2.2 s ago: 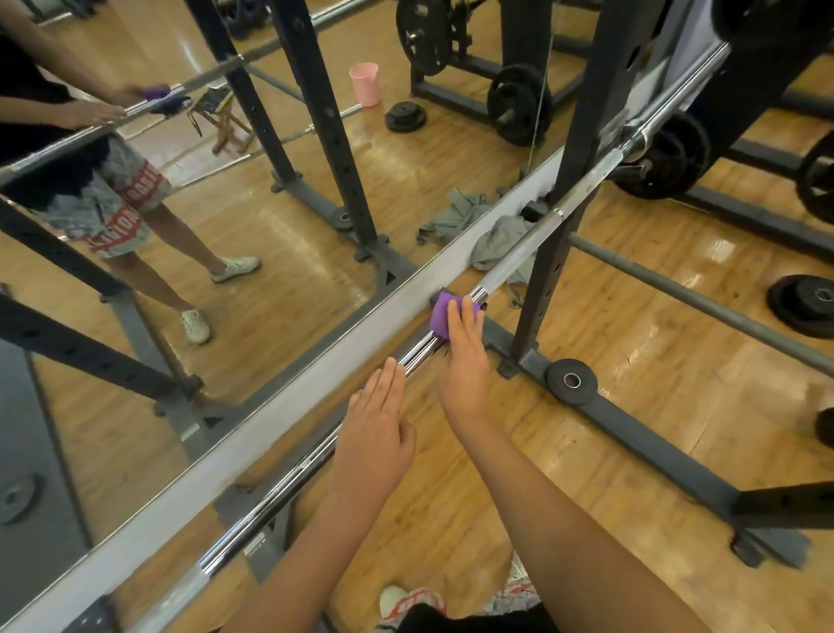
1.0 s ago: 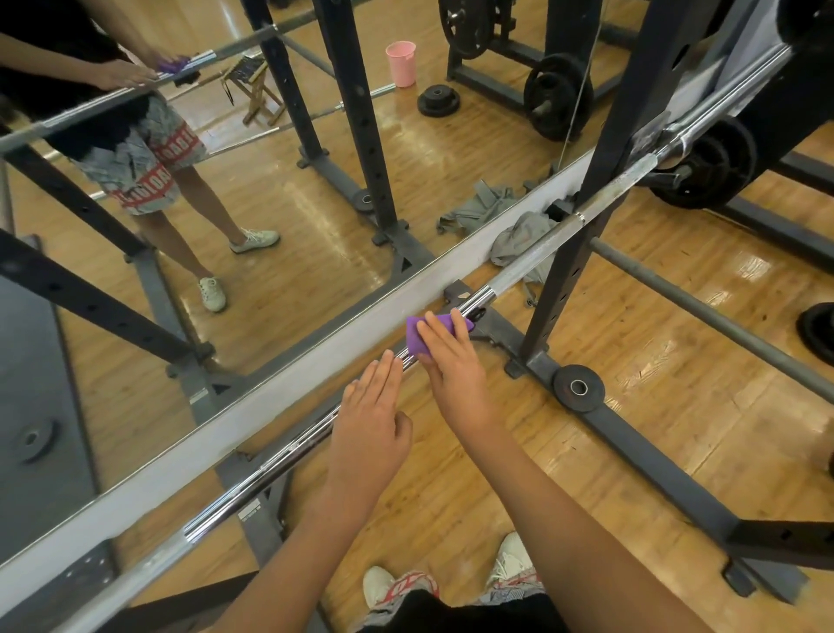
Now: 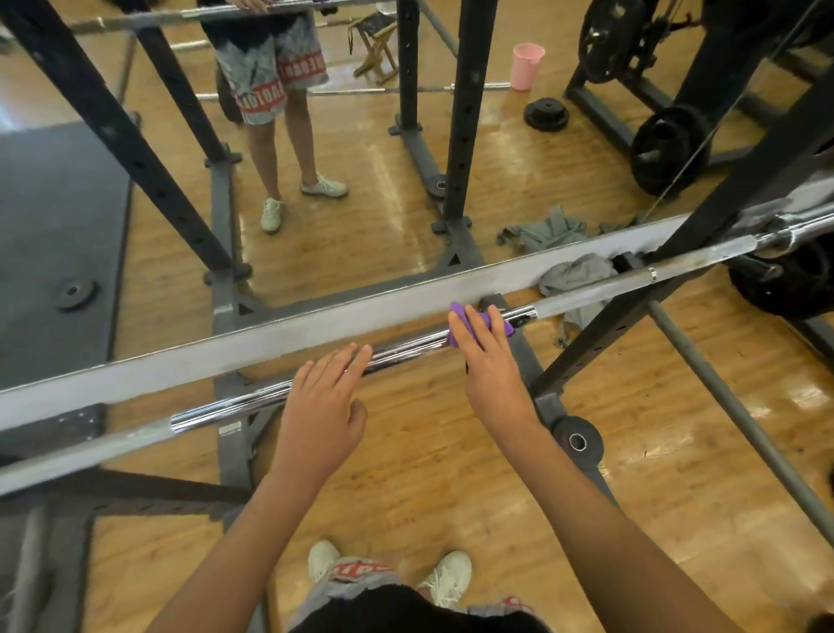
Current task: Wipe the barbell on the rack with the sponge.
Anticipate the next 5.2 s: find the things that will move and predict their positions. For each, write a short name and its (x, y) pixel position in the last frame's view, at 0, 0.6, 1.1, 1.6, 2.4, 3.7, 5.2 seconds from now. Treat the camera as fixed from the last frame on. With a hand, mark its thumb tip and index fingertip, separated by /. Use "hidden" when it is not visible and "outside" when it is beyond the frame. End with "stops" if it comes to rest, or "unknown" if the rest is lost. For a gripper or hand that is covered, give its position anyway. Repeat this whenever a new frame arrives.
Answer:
purple sponge: (477, 325) (479, 326) (437, 343) (431, 342) (408, 348) (445, 337) (405, 348)
left hand: (354, 404)/(364, 350) (348, 409)/(362, 351) (350, 414)/(364, 355) (348, 411)/(363, 354) (350, 411)/(365, 355) (344, 394)/(368, 349) (329, 408)/(372, 351)
right hand: (485, 367)/(457, 313) (487, 365)/(460, 307) (437, 353)/(414, 321) (447, 366)/(408, 334) (419, 370)/(381, 337) (430, 359)/(439, 319) (388, 363)/(412, 333)

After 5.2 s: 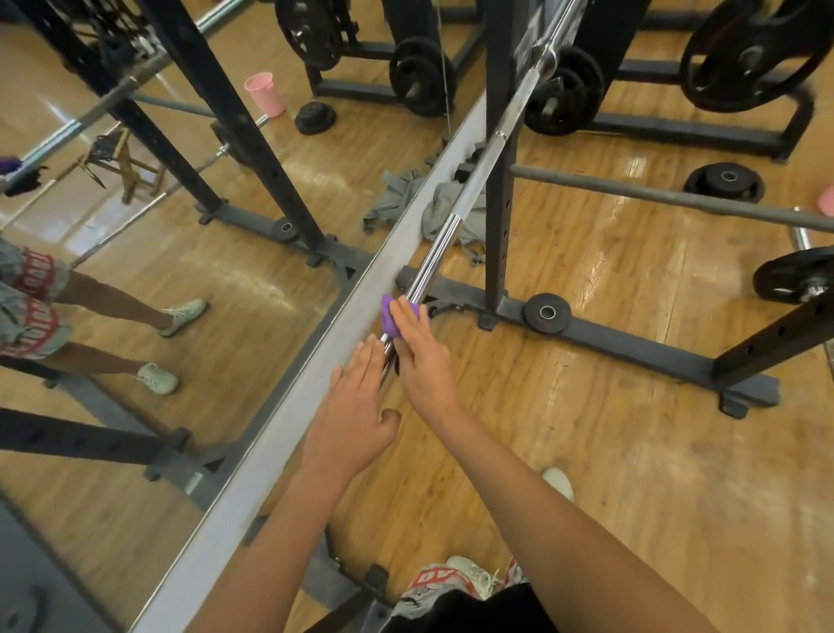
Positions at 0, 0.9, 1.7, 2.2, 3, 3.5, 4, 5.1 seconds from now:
purple sponge: (400, 315) (394, 329) (385, 348) (381, 358) (382, 356) (395, 325) (387, 345) (379, 350)
left hand: (388, 409)/(380, 338) (378, 451)/(347, 393) (399, 454)/(347, 405) (397, 456)/(347, 405) (398, 452)/(345, 403) (356, 488)/(313, 437) (367, 491)/(319, 435) (360, 522)/(330, 445)
right hand: (399, 336)/(395, 300) (417, 347)/(370, 324) (403, 363)/(359, 359) (403, 377)/(347, 366) (398, 372)/(348, 364) (413, 347)/(370, 332) (400, 370)/(371, 336) (387, 374)/(369, 342)

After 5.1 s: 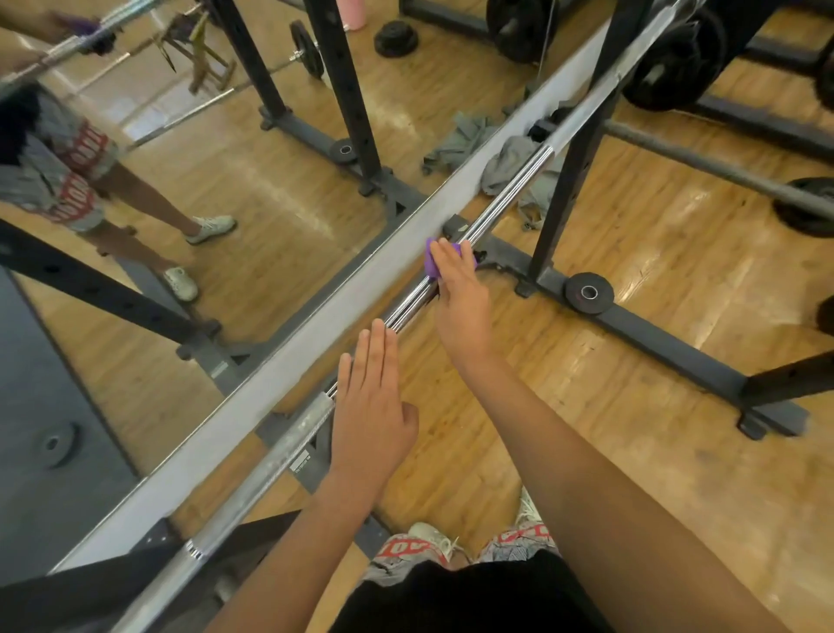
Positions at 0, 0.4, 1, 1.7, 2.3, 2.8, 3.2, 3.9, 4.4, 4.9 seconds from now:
purple sponge: (446, 258) (444, 261) (434, 280) (443, 268) (431, 288) (445, 266) (434, 283) (403, 318) (422, 288) (399, 319)
left hand: (397, 407)/(383, 333) (394, 406)/(384, 334) (397, 407)/(384, 337) (400, 408)/(379, 342) (404, 413)/(378, 346) (397, 400)/(374, 343) (386, 418)/(363, 358) (377, 429)/(359, 362) (372, 435)/(345, 370) (346, 427)/(303, 398)
right hand: (448, 283)/(438, 249) (458, 292)/(435, 247) (446, 311)/(420, 263) (468, 285)/(422, 262) (448, 318)/(399, 291) (453, 295)/(431, 250) (437, 320)/(426, 269) (410, 347)/(394, 299) (434, 308)/(405, 278) (409, 338)/(369, 317)

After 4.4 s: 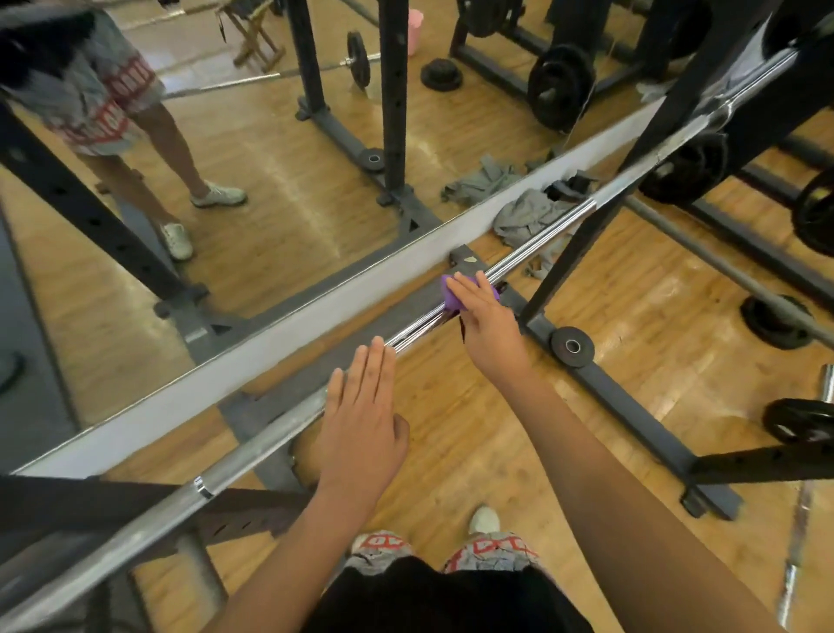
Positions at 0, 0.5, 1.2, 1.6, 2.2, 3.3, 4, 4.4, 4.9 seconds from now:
purple sponge: (465, 292) (439, 314) (453, 304) (437, 315) (453, 307) (430, 326) (403, 329) (415, 346) (403, 337)
left hand: (392, 417)/(383, 348) (373, 402)/(338, 365) (368, 394)/(339, 365) (366, 394)/(336, 365) (368, 395)/(336, 364) (357, 428)/(339, 368) (357, 430)/(340, 370) (414, 377)/(391, 333) (427, 351)/(407, 313)
right hand: (472, 313)/(452, 280) (443, 335)/(412, 307) (461, 332)/(421, 302) (452, 343)/(408, 310) (463, 340)/(428, 302) (430, 364)/(429, 314) (396, 348)/(372, 319) (423, 344)/(400, 314) (445, 312)/(429, 306)

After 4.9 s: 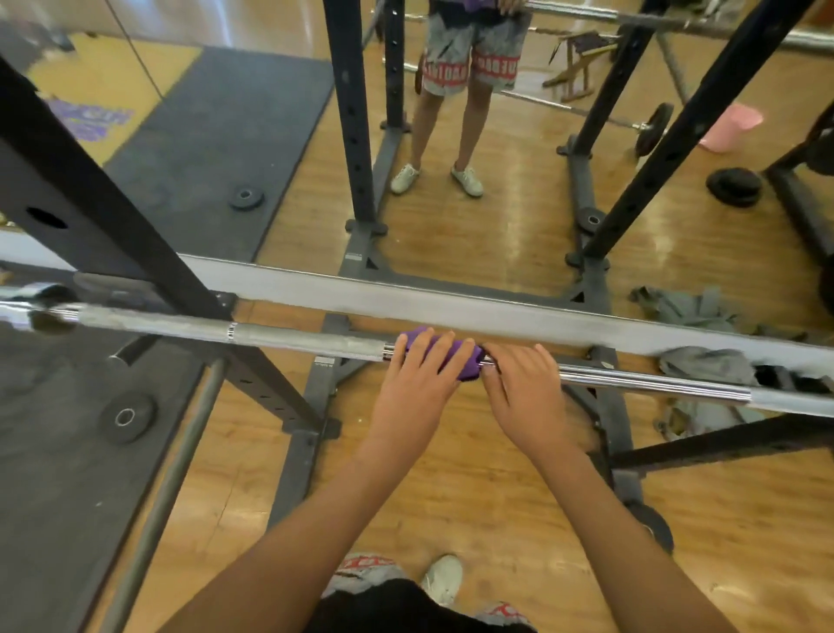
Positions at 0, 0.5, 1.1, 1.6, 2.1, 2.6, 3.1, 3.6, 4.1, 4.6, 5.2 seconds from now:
purple sponge: (440, 354) (406, 348) (407, 343) (400, 342) (403, 343) (393, 349) (332, 344) (343, 351) (335, 349) (335, 350) (287, 343)
left hand: (451, 382)/(459, 338) (424, 365)/(419, 332) (428, 357)/(420, 334) (430, 358)/(417, 336) (427, 360)/(414, 335) (424, 370)/(414, 336) (372, 349)/(335, 334) (377, 341)/(341, 333) (366, 338)/(328, 333) (368, 345)/(329, 338) (325, 338)/(290, 325)
right hand: (490, 364)/(485, 349) (493, 365)/(491, 350) (494, 363)/(488, 352) (487, 376)/(490, 338) (487, 378)/(491, 334) (490, 381)/(493, 332) (492, 385)/(494, 334) (491, 396)/(491, 336) (489, 385)/(488, 339) (453, 351)/(452, 321) (452, 348)/(448, 326)

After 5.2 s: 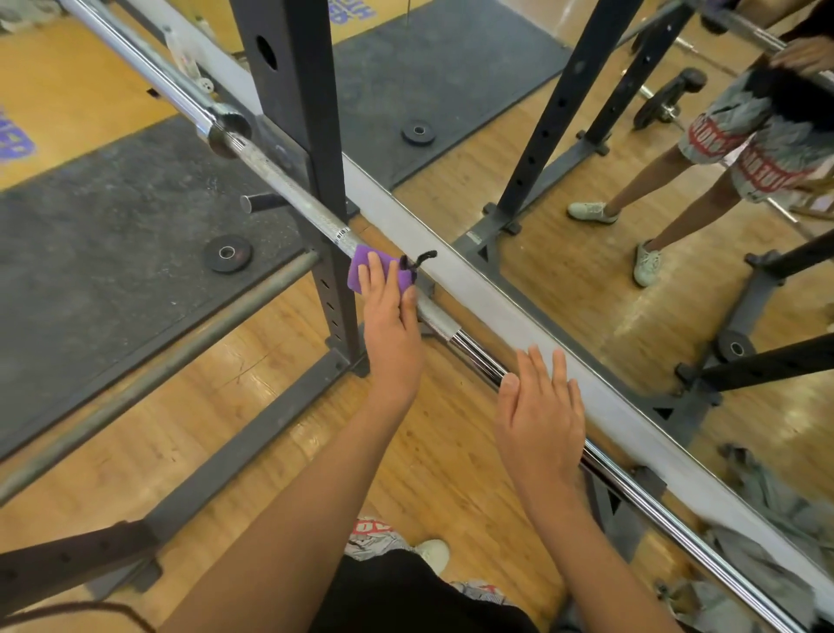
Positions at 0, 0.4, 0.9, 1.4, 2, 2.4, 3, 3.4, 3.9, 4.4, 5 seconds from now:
purple sponge: (379, 273) (389, 271) (394, 273) (380, 251) (388, 266) (387, 268) (372, 255) (398, 278) (398, 283) (392, 286) (378, 275)
left hand: (412, 289)/(391, 260) (408, 306)/(410, 265) (398, 306)/(425, 290) (393, 277)/(410, 264) (410, 299)/(427, 286) (393, 299)/(420, 280) (386, 285)/(408, 262) (415, 307)/(430, 278) (433, 295)/(421, 266) (421, 290)/(403, 270) (412, 277)/(392, 257)
right hand: (518, 375)/(526, 353) (519, 371)/(525, 358) (522, 374)/(520, 370) (523, 373)/(522, 369) (522, 377)/(521, 372) (523, 380)/(535, 366) (522, 379)/(545, 362) (523, 379)/(539, 364) (513, 380)/(538, 356) (510, 381)/(534, 357) (510, 381)/(530, 358)

